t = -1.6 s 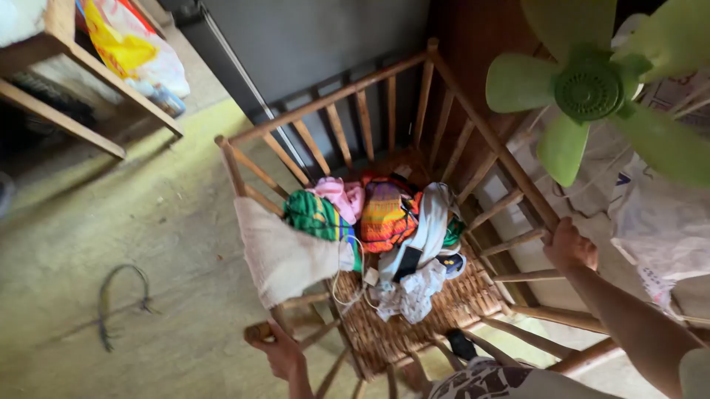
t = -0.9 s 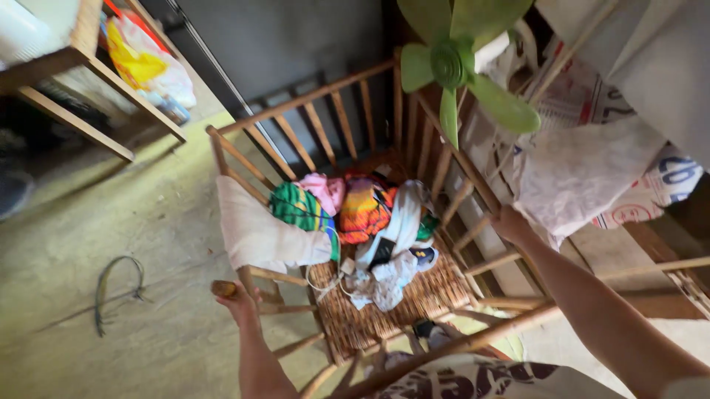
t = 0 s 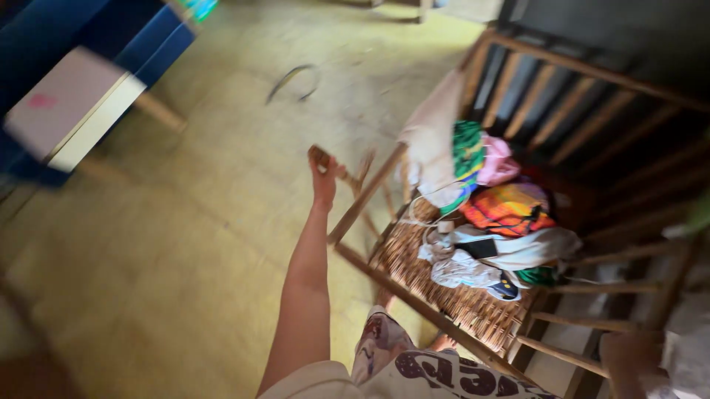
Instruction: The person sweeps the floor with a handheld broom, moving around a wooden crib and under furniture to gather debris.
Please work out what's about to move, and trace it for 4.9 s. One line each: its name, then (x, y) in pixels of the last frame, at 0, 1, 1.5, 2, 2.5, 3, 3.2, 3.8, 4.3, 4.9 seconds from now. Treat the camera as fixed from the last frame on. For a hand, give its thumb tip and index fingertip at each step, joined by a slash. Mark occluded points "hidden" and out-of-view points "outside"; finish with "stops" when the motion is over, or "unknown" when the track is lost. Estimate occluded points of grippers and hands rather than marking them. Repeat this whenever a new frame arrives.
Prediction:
short straw broom: (349, 180) outside (303, 309) outside (257, 329) outside (213, 343) outside outside (88, 374)
left hand: (333, 162)/(316, 153) outside outside outside outside outside outside outside outside outside
right hand: (608, 316)/(617, 317) outside (340, 325)/(337, 312) outside (289, 352)/(284, 333) outside (239, 363)/(241, 360) outside outside outside

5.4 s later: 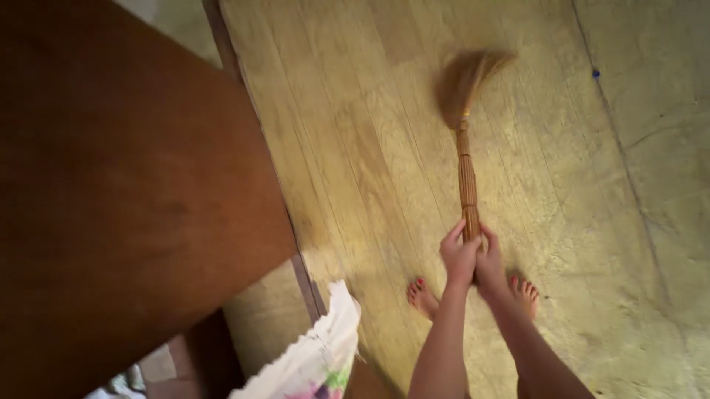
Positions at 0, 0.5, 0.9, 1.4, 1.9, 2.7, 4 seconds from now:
short straw broom: (465, 155) (418, 155) (492, 129) (460, 166) (449, 158) (620, 115) outside
left hand: (477, 236)/(462, 218) (478, 221)/(467, 214) (530, 224)/(517, 209) (526, 232)/(496, 219) (466, 219)/(461, 220) (671, 153)/(655, 139) outside
right hand: (454, 246)/(456, 228) (458, 230)/(451, 224) (506, 241)/(501, 223) (522, 242)/(515, 226) (479, 237)/(480, 218) (657, 218)/(638, 192) outside

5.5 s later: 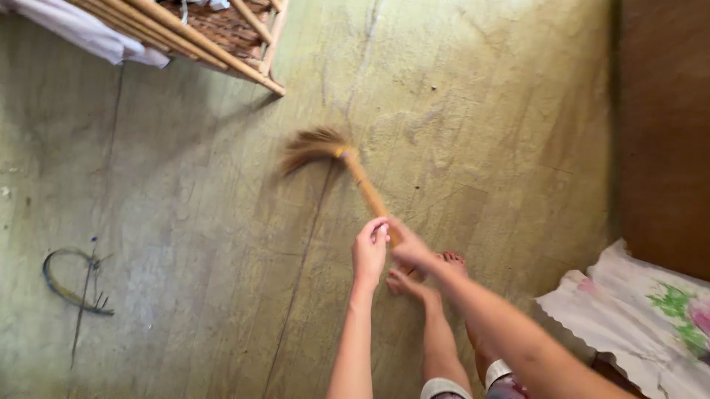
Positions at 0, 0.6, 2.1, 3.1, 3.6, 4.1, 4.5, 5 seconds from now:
short straw broom: (359, 180) (333, 180) outside (258, 153) (223, 168) (223, 183) (126, 176) (288, 172)
left hand: (383, 227)/(384, 220) (326, 208)/(327, 202) (294, 111)/(296, 115) (252, 179)/(253, 179) (198, 242)/(198, 238) (180, 266)/(184, 262) (200, 280)/(207, 281) (197, 213)/(192, 218)
right hand: (388, 250)/(387, 219) (354, 263)/(357, 242) outside (283, 181)/(289, 176) (245, 208)/(244, 189) (247, 219)/(246, 208) (196, 195)/(174, 175) (291, 125)/(296, 133)

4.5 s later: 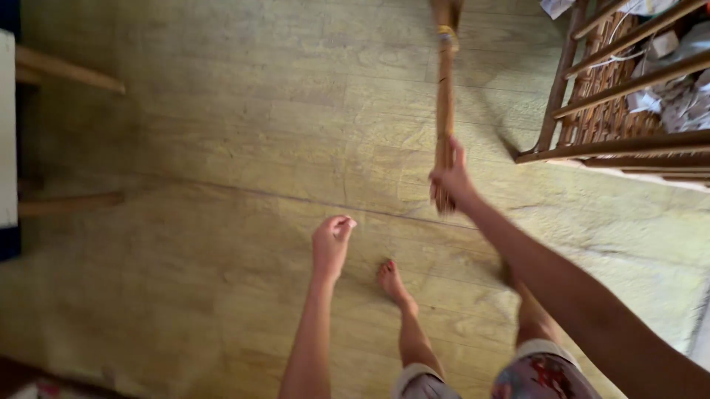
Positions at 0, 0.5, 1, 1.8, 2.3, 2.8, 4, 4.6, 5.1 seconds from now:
short straw broom: (446, 89) (454, 241) (403, 202) (387, 168) (342, 325) (287, 262) (196, 239) (173, 180) (169, 63)
left hand: (351, 223)/(347, 221) (439, 244)/(431, 236) (423, 306)/(416, 299) (388, 345)/(386, 342) (323, 390)/(324, 386) (303, 351)/(296, 345) (171, 241)/(170, 244) (125, 196)/(131, 194) (117, 82)/(123, 82)
right hand: (431, 175)/(450, 140) (509, 249)/(498, 247) (486, 262)/(487, 247) (442, 227)/(439, 218) (402, 331)/(393, 323) (357, 293)/(355, 295) (247, 229)/(246, 230) (232, 209)/(235, 207) (201, 76)/(210, 78)

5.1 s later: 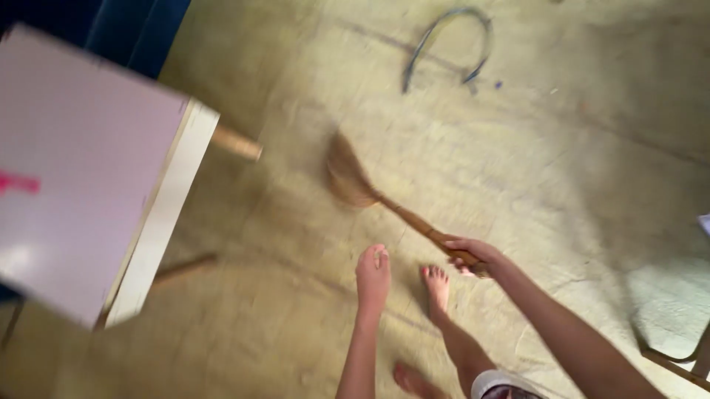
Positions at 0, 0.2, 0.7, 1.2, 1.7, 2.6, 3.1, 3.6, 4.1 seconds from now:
short straw broom: (397, 208) (447, 157) (554, 26) (608, 65) (585, 71) (576, 27) (281, 96) (316, 105) (230, 245)
small blue bead: (498, 84) (498, 84) (498, 84) (498, 84) (498, 90) (441, 58) (289, 102) (147, 144) (151, 141)
left hand: (385, 252)/(381, 246) (424, 188)/(422, 183) (479, 93)/(476, 92) (519, 82)/(517, 83) (496, 87)/(496, 83) (443, 60)/(444, 54) (178, 110)/(174, 108) (155, 146)/(136, 139) (203, 170)/(193, 158)
right hand: (445, 246)/(438, 239) (502, 205)/(494, 193) (569, 129)/(567, 116) (587, 117)/(597, 110) (574, 101)/(580, 98) (577, 105)/(558, 106) (326, 155)/(329, 136) (341, 150)/(351, 146) (232, 258)/(237, 242)

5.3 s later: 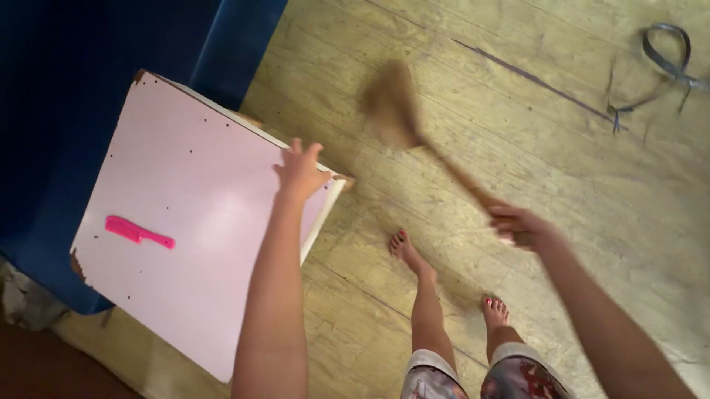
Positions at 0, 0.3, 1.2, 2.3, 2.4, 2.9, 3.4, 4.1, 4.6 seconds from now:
short straw broom: (442, 161) (416, 117) (259, 104) (467, 1) outside outside outside outside outside
left hand: (330, 176)/(318, 148) (285, 139)/(248, 114) (270, 102)/(247, 98) (386, 49)/(383, 14) (404, 26)/outside outside outside outside outside
right hand: (491, 211)/(484, 203) (451, 173)/(452, 176) (315, 117)/(316, 112) (508, 47)/(497, 58) (582, 33)/(572, 42) (393, 35)/(389, 37) outside outside outside

